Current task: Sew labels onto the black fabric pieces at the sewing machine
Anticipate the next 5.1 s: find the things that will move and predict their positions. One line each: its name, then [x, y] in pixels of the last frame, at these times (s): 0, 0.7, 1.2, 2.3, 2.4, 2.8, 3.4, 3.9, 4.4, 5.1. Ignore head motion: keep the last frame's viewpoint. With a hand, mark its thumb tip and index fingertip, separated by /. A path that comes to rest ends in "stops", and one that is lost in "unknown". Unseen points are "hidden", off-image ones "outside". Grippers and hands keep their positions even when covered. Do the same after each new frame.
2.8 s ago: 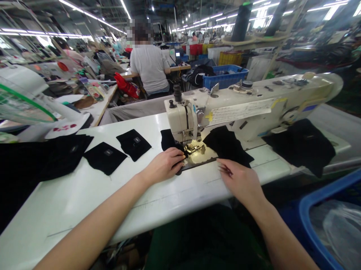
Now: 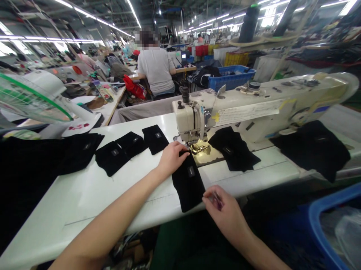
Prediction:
black labeled fabric piece: [188, 182] [186, 180] [186, 180] [185, 165] [184, 162] [181, 151] [176, 140] [173, 136] [173, 136] [161, 145]
black labeled fabric piece: [232, 149] [232, 149] [232, 149] [232, 149] [232, 149] [232, 149] [232, 149] [230, 147] [233, 149] [208, 192]
metal thread snips: [217, 199] hidden hidden [206, 199] [205, 194] [200, 176] [200, 171] [249, 153] [256, 152] [240, 199]
left hand: [187, 153]/[186, 153] [189, 154]/[191, 153] [188, 154]/[191, 153] [196, 200]/[201, 191] [196, 195]/[200, 186] [192, 179]/[198, 173] [188, 161]/[192, 158] [188, 155]/[191, 152] [184, 155]/[188, 151] [216, 194]/[216, 172]
right hand: [205, 197]/[206, 199] [211, 200]/[200, 199] [211, 199]/[200, 199] [213, 199]/[199, 191] [211, 193]/[199, 185] [204, 177]/[196, 172] [204, 171]/[197, 165] [245, 152]/[246, 148] [251, 149]/[250, 149] [231, 184]/[221, 180]

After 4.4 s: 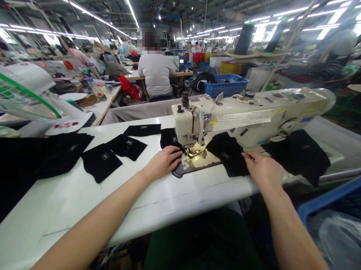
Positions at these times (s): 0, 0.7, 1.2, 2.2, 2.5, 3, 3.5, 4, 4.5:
black labeled fabric piece: [170, 139] [159, 147] stops
black labeled fabric piece: [228, 154] [206, 197] [187, 197] [183, 185] [184, 184] [184, 183] [182, 172] [182, 169] [180, 160]
metal thread snips: [250, 157] [237, 204] [211, 205] hidden hidden hidden [204, 216] [201, 204] [198, 189]
left hand: [180, 159]/[184, 154] [213, 199]/[213, 177] [181, 166]/[180, 164] [185, 157]/[186, 157] [185, 157]/[186, 156] [184, 156]/[187, 155] [191, 194]/[195, 191] [192, 204]/[198, 195] [190, 190]/[195, 182]
right hand: [245, 154]/[244, 155] [228, 189]/[218, 185] [197, 206]/[203, 216] [205, 204]/[195, 201] [208, 205]/[197, 203] [205, 202]/[197, 202] [210, 212]/[197, 200] [206, 204]/[196, 195] [201, 189]/[194, 182]

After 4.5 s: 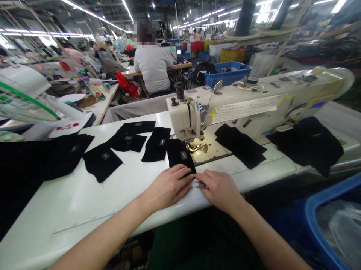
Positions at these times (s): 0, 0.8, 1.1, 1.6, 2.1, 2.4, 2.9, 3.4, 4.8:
black labeled fabric piece: [180, 156] [175, 142] [172, 139] [169, 134] [169, 134] [167, 143] [158, 188] [148, 159] [93, 160]
metal thread snips: [200, 184] [192, 167] [196, 171] [199, 173] [201, 173] [185, 167] [159, 156] hidden [78, 133]
left hand: [191, 186]/[196, 177] [187, 167]/[190, 162] [186, 161]/[189, 156] [185, 154]/[187, 150] [182, 154]/[186, 150] [174, 163]/[183, 159] [142, 225]/[157, 211] [126, 163]/[134, 163] [89, 172]/[87, 182]
right hand: [202, 185]/[195, 178] [196, 166]/[191, 162] [199, 169]/[193, 164] [203, 172]/[196, 168] [203, 172]/[196, 167] [198, 173]/[194, 171] [159, 161]/[161, 157] [161, 142]/[163, 138] [84, 137]/[77, 138]

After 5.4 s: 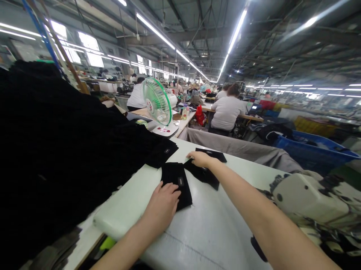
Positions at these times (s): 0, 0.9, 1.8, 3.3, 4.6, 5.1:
black labeled fabric piece: [202, 173] [177, 185] [175, 188] hidden hidden hidden
black labeled fabric piece: [214, 155] [214, 155] [206, 177] [163, 155] [165, 257] hidden
small stack of black labeled fabric: [162, 153] [162, 153] [162, 153] [162, 159] outside hidden
left hand: [177, 198]/[184, 193] [174, 193]/[164, 175] [224, 201]/[222, 198] [152, 160]/[150, 156] outside unknown
right hand: [187, 161]/[187, 157] [184, 155]/[186, 155] [193, 169]/[193, 166] [167, 144]/[169, 144] unknown

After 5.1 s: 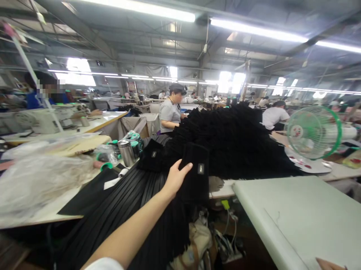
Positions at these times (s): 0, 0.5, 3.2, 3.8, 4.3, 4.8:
black labeled fabric piece: [195, 173] [172, 186] hidden hidden hidden hidden
small stack of black labeled fabric: [195, 177] [173, 190] hidden hidden hidden hidden
left hand: [192, 162]/[190, 161] [177, 179]/[181, 176] unknown

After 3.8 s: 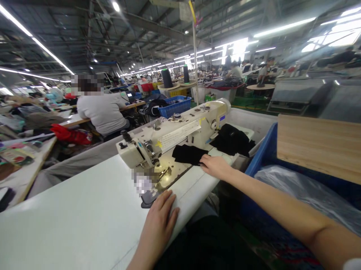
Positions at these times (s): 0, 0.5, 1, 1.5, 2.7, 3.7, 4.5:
black labeled fabric piece: [190, 154] [189, 157] [195, 168] [182, 203] [154, 226] [155, 214] [154, 213]
metal thread snips: hidden [201, 161] [203, 150] [192, 159] hidden hidden hidden
left hand: [177, 209]/[177, 197] [178, 209]/[178, 197] [179, 196]/[163, 174] [170, 206]/[172, 199] [152, 192]/[154, 193] [153, 186]/[154, 185] [152, 193]/[156, 187]
right hand: [203, 165]/[200, 163] [205, 162]/[203, 164] [192, 153]/[187, 153] [178, 169]/[177, 166] [182, 234]/[175, 237] [185, 221]/[175, 226] [187, 224]/[175, 225]

